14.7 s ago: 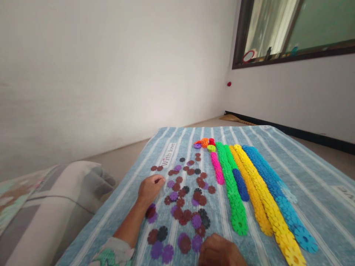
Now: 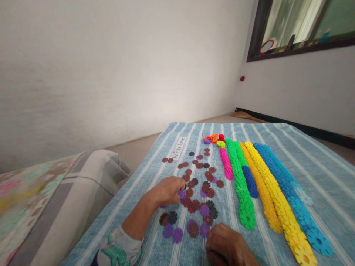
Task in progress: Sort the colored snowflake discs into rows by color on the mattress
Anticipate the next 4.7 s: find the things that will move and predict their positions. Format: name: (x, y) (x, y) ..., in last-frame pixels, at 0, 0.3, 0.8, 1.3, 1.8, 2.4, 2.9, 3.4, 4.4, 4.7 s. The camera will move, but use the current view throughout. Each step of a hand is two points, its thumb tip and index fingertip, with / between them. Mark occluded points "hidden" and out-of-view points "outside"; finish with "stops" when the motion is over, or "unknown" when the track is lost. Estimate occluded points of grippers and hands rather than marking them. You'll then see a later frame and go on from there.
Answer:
small stack of purple snowflake discs: (181, 194) (185, 197) (188, 197) (181, 191) (207, 210) (207, 214) (206, 205) (226, 198) stops
left hand: (176, 199)/(179, 195) (180, 202)/(182, 200) (185, 205)/(186, 200) (177, 197)/(177, 195) (205, 218)/(204, 216) (205, 222)/(205, 218) (204, 212)/(204, 209) (226, 204)/(223, 201) (225, 203)/(224, 200) (226, 201)/(225, 199)
right hand: (210, 246)/(214, 259) (211, 250)/(210, 258) (212, 249)/(213, 258) (211, 250)/(212, 259) (211, 249)/(210, 259) (208, 249)/(212, 258) (211, 251)/(210, 257) (207, 251)/(208, 254) (203, 251)/(208, 254) (201, 249)/(208, 253)

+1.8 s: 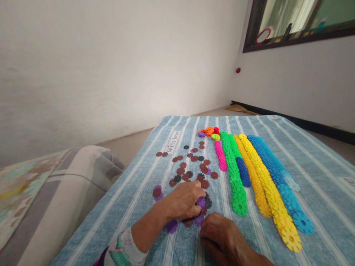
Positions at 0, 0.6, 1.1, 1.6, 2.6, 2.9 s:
small stack of purple snowflake discs: (201, 202) (201, 205) (200, 197) (219, 189) stops
left hand: (198, 209)/(198, 207) (199, 213)/(199, 209) (198, 204)/(198, 200) (219, 195)/(217, 192) stops
right hand: (204, 237)/(203, 246) (202, 238)/(205, 246) (204, 239)/(204, 245) (201, 240)/(201, 242) (196, 239)/(202, 241) (195, 238)/(202, 241)

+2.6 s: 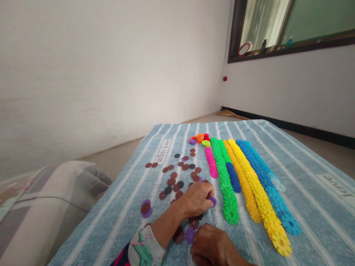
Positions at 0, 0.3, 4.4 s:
small stack of purple snowflake discs: (212, 200) (212, 199) (179, 159)
left hand: (211, 204)/(210, 202) (211, 202)/(210, 201) (178, 161)/(179, 160)

